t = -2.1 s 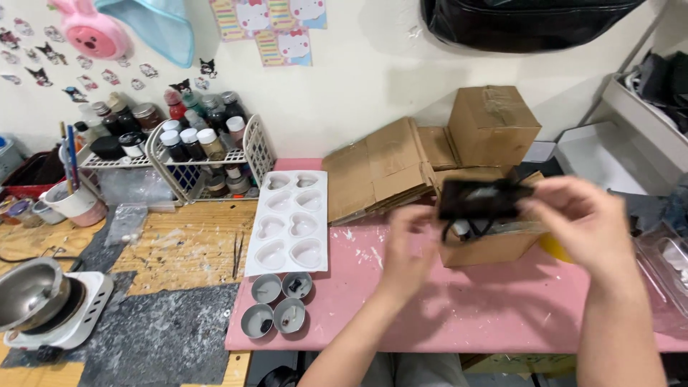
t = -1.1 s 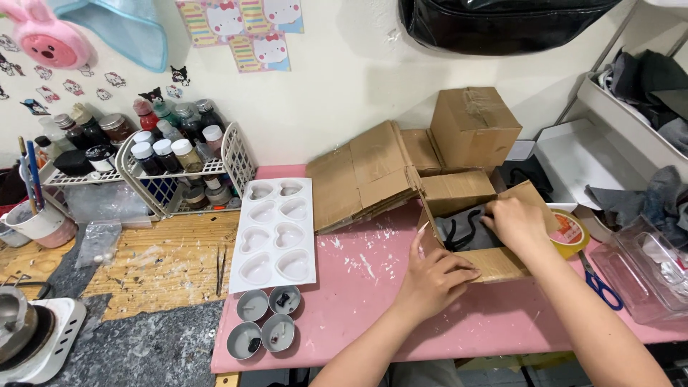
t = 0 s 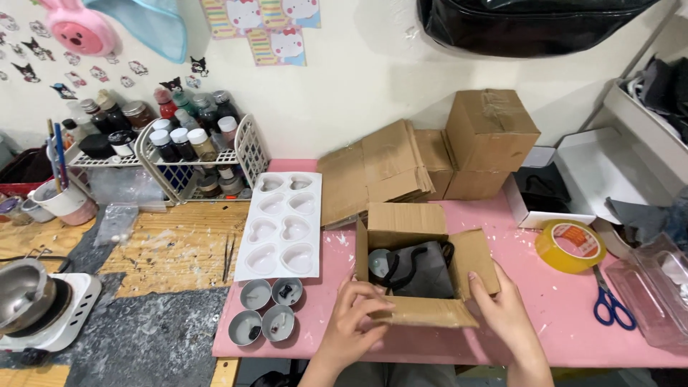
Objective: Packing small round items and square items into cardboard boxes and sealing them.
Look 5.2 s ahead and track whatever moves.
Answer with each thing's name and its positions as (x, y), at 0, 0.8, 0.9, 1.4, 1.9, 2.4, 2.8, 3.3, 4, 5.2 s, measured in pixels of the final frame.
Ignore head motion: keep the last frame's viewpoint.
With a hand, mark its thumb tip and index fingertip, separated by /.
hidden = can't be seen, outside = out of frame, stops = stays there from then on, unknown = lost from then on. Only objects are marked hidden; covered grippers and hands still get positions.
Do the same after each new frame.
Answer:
small cardboard box: (419, 269) (425, 277) (425, 278) (422, 274) (424, 278) (423, 284) (425, 296) (423, 301) (426, 297) (420, 295)
left hand: (387, 327)/(387, 311) (410, 315)/(401, 275) (407, 312)/(404, 280) (399, 314)/(402, 305) (412, 304)/(414, 292) (393, 250)/(376, 217) (403, 263)/(409, 257) (386, 273)/(403, 275) (409, 284)/(407, 278) (402, 280)/(398, 254)
right hand: (470, 278)/(469, 262) (501, 311)/(450, 280) (518, 320)/(454, 281) (459, 313)/(450, 286) (458, 308)/(457, 298) (457, 317)/(458, 306) (457, 316)/(461, 307) (452, 287)/(455, 283) (446, 282)/(447, 269) (435, 274)/(452, 248)

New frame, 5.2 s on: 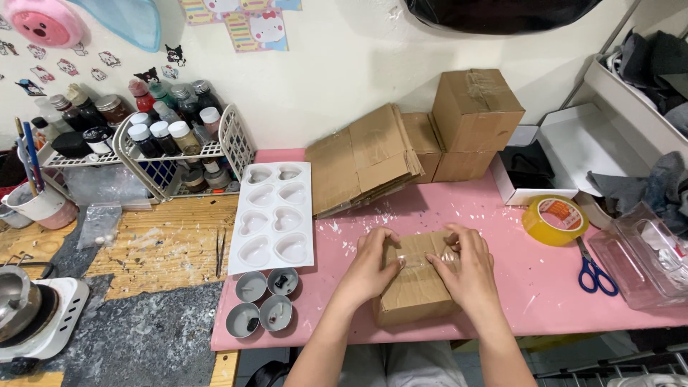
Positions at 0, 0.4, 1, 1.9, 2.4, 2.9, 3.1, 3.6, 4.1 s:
left hand: (399, 265)/(393, 240) (396, 260)/(398, 237) (390, 258)/(395, 235) (388, 254)/(393, 236) (388, 254)/(393, 236) (407, 268)/(396, 237) (407, 269)/(400, 236) (412, 270)/(404, 239) (411, 274)/(401, 244)
right hand: (431, 258)/(446, 231) (416, 279)/(410, 266) (429, 268)/(425, 267) (411, 267)/(402, 262) (411, 269)/(398, 260) (430, 258)/(440, 220) (425, 263)/(419, 238) (428, 260)/(420, 244) (432, 269)/(421, 245)

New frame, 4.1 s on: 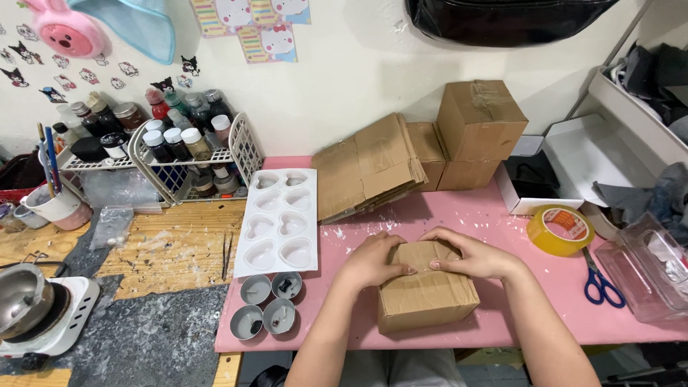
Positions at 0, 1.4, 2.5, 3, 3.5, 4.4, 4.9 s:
small cardboard box: (426, 287) (425, 286) (431, 127) (426, 130) (426, 130) (425, 126) (418, 117)
foldable taped cardboard box: (367, 163) (370, 157) (341, 145) (347, 144) stops
foldable cardboard box with loose flaps: (378, 200) (396, 189) (363, 149) (370, 150) stops
left hand: (411, 273)/(403, 244) (386, 207)/(373, 174) (346, 193)/(334, 166) stops
right hand: (432, 268)/(421, 245) (451, 337)/(456, 266) (400, 154)/(454, 124) (474, 154)/(534, 156) (469, 153)/(511, 143) (400, 168)/(408, 175) (409, 172)/(419, 166)

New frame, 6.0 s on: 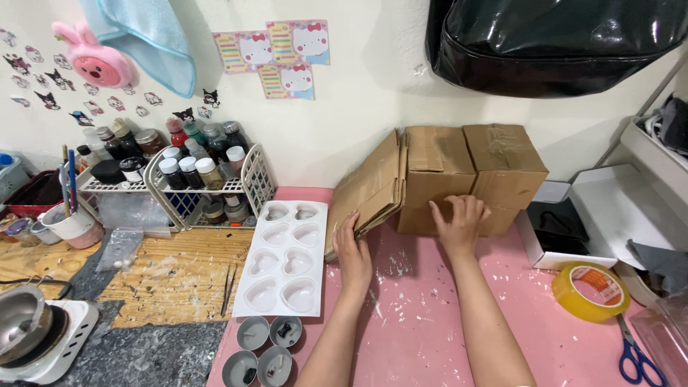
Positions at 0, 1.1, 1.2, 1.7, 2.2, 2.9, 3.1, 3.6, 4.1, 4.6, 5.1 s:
foldable taped cardboard box: (367, 190) (379, 184) (378, 184) (377, 181) (320, 184) (252, 191) (235, 207) (247, 254) (207, 259) (218, 271) (242, 271)
foldable cardboard box with loose flaps: (391, 204) (396, 194) (396, 193) (394, 197) (389, 186) (412, 172) (453, 206) (511, 300) (540, 308) (453, 266) (388, 206)
left hand: (360, 242)/(355, 214) (367, 228)/(366, 212) (368, 227)/(364, 212) (355, 227)/(353, 211) (309, 234)/(302, 224) (224, 296)/(220, 276) (187, 301)/(193, 286) (168, 301)/(172, 287) (134, 323)/(142, 308) (147, 331)/(149, 315) (170, 324)/(172, 310)
right hand: (432, 205)/(450, 200) (380, 223)/(402, 196) (383, 222)/(397, 199) (379, 232)/(388, 215) (390, 227)/(396, 219) (412, 228)/(416, 217) (441, 254)/(449, 240) (552, 331)/(557, 312) (565, 359)/(566, 340) (483, 319)/(476, 308) (417, 230)/(416, 213)

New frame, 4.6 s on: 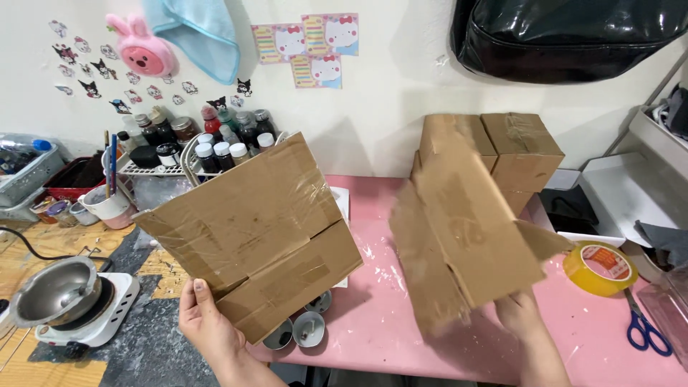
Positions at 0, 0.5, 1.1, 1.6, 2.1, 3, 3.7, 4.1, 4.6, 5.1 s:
foldable taped cardboard box: (256, 234) (277, 235) (405, 215) (496, 266) (481, 280) (477, 281) (488, 274) (488, 275) (485, 269) (480, 272)
foldable cardboard box with loose flaps: (468, 231) (409, 177) (413, 174) stops
left hand: (198, 283)/(197, 271) (217, 278)/(217, 267) (344, 255)/(342, 246) (398, 234)/(392, 215) (436, 248)/(434, 223) (451, 242)/(447, 229) (473, 237)/(461, 223) (471, 239)/(459, 227) (457, 234)/(443, 221) (444, 240)/(428, 247)
right hand: (494, 285)/(486, 276) (432, 203)/(431, 189) (471, 289)/(466, 254) (546, 306)/(563, 291) (487, 336)/(536, 288) (509, 281)/(514, 256) (523, 270)/(524, 243) (529, 275)/(526, 245) (532, 270)/(523, 238) (531, 260)/(526, 239)

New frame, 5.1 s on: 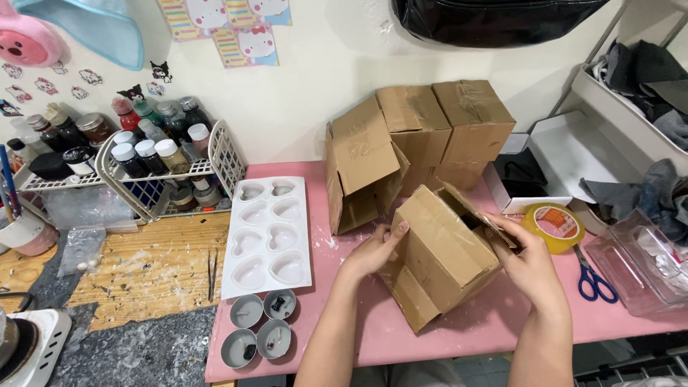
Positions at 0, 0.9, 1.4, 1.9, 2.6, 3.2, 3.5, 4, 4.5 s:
foldable taped cardboard box: (443, 256) (460, 265) (441, 260) (440, 271) stops
left hand: (404, 228)/(389, 234) (425, 240)/(419, 242) (407, 229)/(398, 229) (437, 244)/(408, 211) (434, 239)/(415, 214) (434, 242)/(424, 224) (444, 236)/(428, 233) (435, 243)/(428, 236) (431, 242)/(421, 217)
right hand: (491, 239)/(485, 217) (514, 255)/(508, 225) (489, 261)/(482, 227) (482, 274)/(478, 244) (469, 294)/(472, 251) (461, 289)/(466, 256) (459, 288)/(464, 261) (459, 291)/(465, 255) (455, 289)/(443, 268)

